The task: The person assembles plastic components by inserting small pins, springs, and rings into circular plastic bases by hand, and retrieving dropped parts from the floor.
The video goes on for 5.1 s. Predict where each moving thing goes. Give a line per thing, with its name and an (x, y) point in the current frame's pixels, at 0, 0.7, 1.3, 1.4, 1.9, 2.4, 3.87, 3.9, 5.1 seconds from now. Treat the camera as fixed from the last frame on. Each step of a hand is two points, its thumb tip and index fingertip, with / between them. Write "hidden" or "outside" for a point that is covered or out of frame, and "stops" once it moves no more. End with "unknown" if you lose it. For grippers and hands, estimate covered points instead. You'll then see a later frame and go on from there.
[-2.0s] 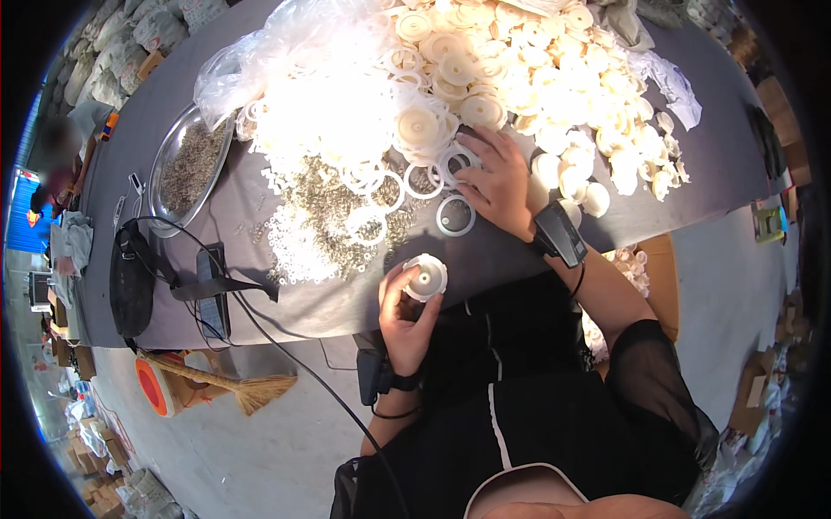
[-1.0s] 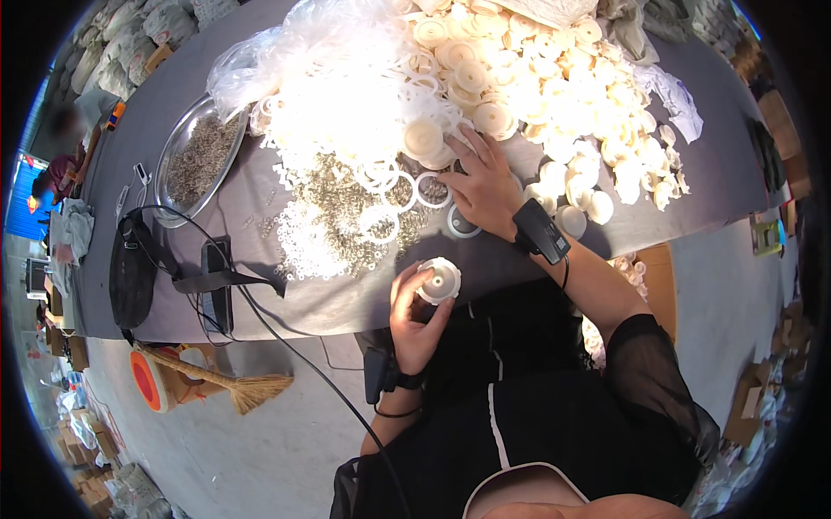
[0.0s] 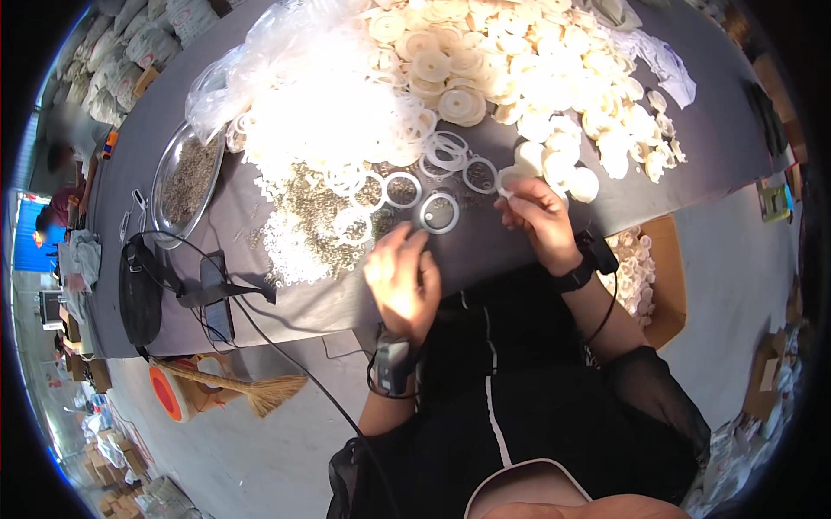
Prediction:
white circular plastic base: (408, 266) (411, 249) (411, 249) (411, 249) (411, 249) (411, 249) (425, 256) (436, 251) (574, 190)
small white plastic pin: (505, 193) (482, 217) (480, 224) (477, 228) (486, 218) (488, 208) (491, 232) (500, 228) (551, 206)
small metal spring: hidden hidden (470, 226) (471, 227) (476, 217) (452, 207) hidden hidden hidden
left hand: (429, 257)/(422, 234) (473, 226)/(474, 210) (468, 235)/(463, 202) (466, 235)/(464, 201) (474, 223)/(471, 195) (449, 209)/(450, 192) (422, 257)/(402, 227) (428, 250)/(411, 222) (538, 201)/(540, 179)
right hand: (511, 200)/(501, 190) (495, 217)/(485, 211) (493, 226)/(478, 219) (489, 233)/(475, 224) (497, 222)/(486, 215) (495, 217)/(492, 202) (493, 247)/(487, 236) (500, 241)/(495, 230) (558, 215)/(554, 200)

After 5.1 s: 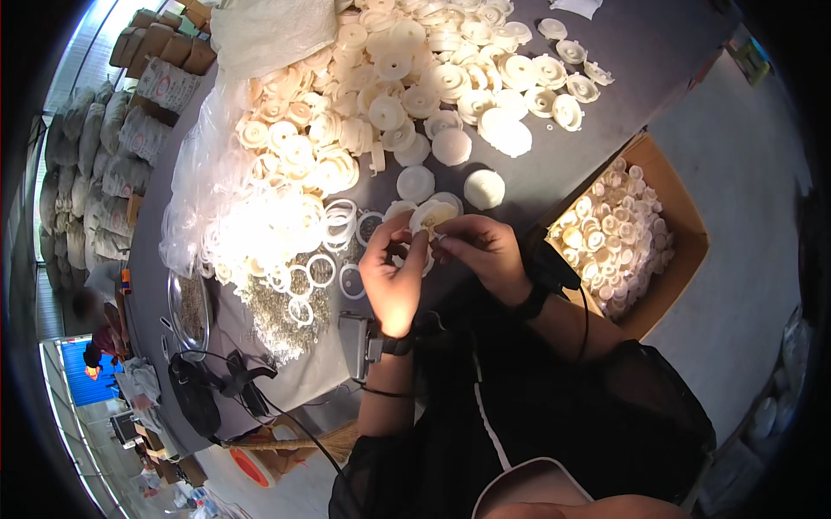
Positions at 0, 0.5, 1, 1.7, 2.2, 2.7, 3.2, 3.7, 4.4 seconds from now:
white circular plastic base: (432, 223) (412, 280) (400, 330) (404, 336) (395, 345) (404, 352) (394, 355) (402, 357) (391, 365)
left hand: (421, 237)/(413, 217) (405, 293)/(395, 275) (392, 343)/(376, 326) (394, 347)/(385, 330) (397, 353)/(383, 338) (404, 361)/(388, 347) (397, 360)/(387, 349) (402, 354)/(394, 342) (324, 339)/(317, 338)
right hand: (448, 241)/(439, 227) (429, 294)/(418, 284) (403, 341)/(393, 292) (415, 345)/(398, 313) (419, 351)/(415, 336) (416, 353)/(404, 324) (407, 356)/(400, 337) (413, 357)/(405, 343) (410, 354)/(400, 344)

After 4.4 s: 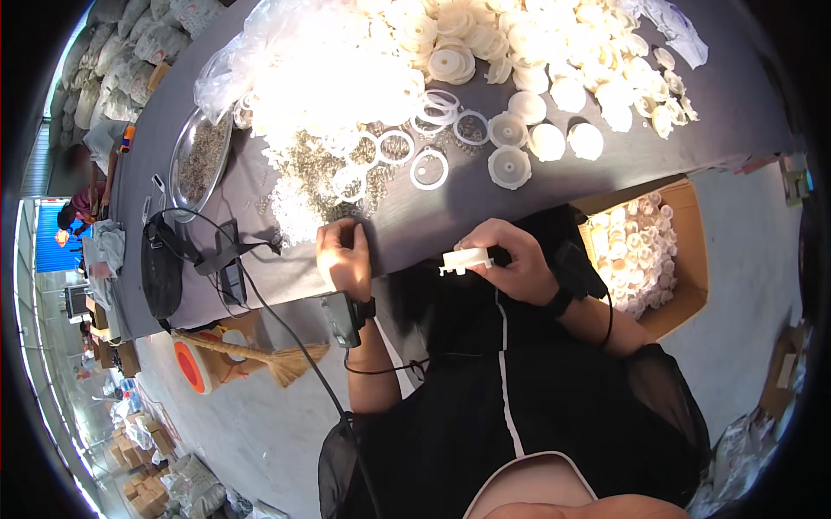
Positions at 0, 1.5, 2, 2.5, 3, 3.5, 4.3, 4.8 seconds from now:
white circular plastic base: (466, 261) (467, 296) (470, 294) (473, 281) (519, 212) (655, 108) hidden hidden
left hand: (355, 228)/(348, 225) (446, 282)/(449, 274) (448, 284)/(453, 274) (472, 309)/(466, 276) (460, 276)/(449, 242) (478, 260)/(479, 239) (434, 240)/(431, 229) (398, 196)/(394, 177)
right hand: (472, 264)/(470, 247) (478, 291)/(473, 279) (482, 292)/(474, 280) (484, 283)/(481, 273) (526, 218)/(529, 190) (648, 118)/(665, 106) (447, 135)/(440, 115) (449, 178)/(444, 171)

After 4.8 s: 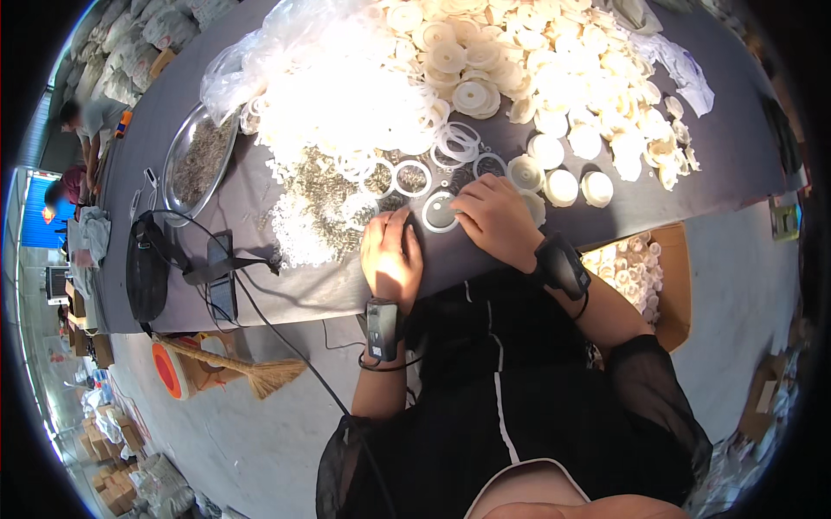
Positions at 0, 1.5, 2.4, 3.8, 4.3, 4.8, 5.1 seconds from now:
handful of small white plastic pins: hidden hidden hidden (324, 168) (479, 213) (497, 191) (509, 188)
left hand: (409, 229)/(407, 210) (276, 157)/(268, 153) (301, 148)/(289, 145) (306, 154)/(312, 148) (457, 227)/(459, 217) (445, 211)/(457, 186) (463, 218)/(474, 203)
right hand: (462, 216)/(458, 209) (444, 283)/(437, 279) (441, 282)/(440, 278) (442, 280)/(435, 271) (484, 237)/(477, 209) (472, 250)/(469, 214) (487, 260)/(481, 242)

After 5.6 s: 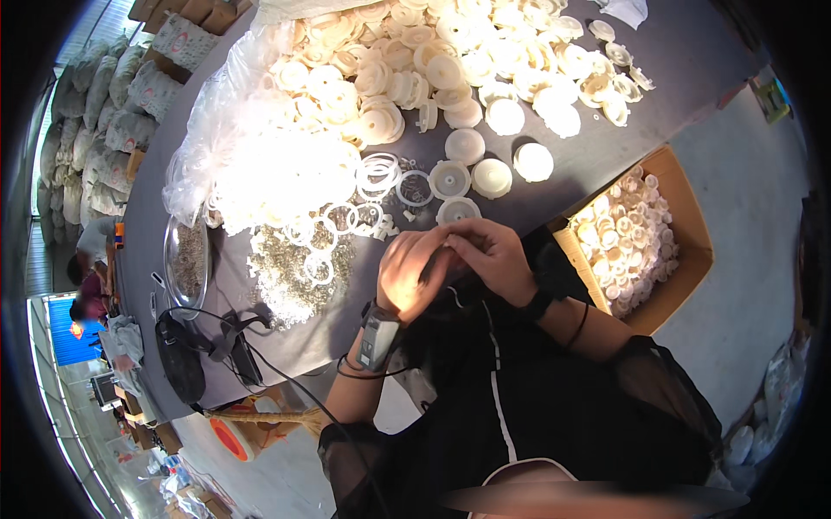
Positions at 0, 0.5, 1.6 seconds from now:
small white plastic pin: hidden (459, 232) (465, 216)
left hand: (440, 250)/(441, 232) (414, 170)/(415, 160) (451, 222)/(448, 190)
right hand: (453, 243)/(445, 228) (461, 239)/(454, 226) (478, 222)/(466, 205)

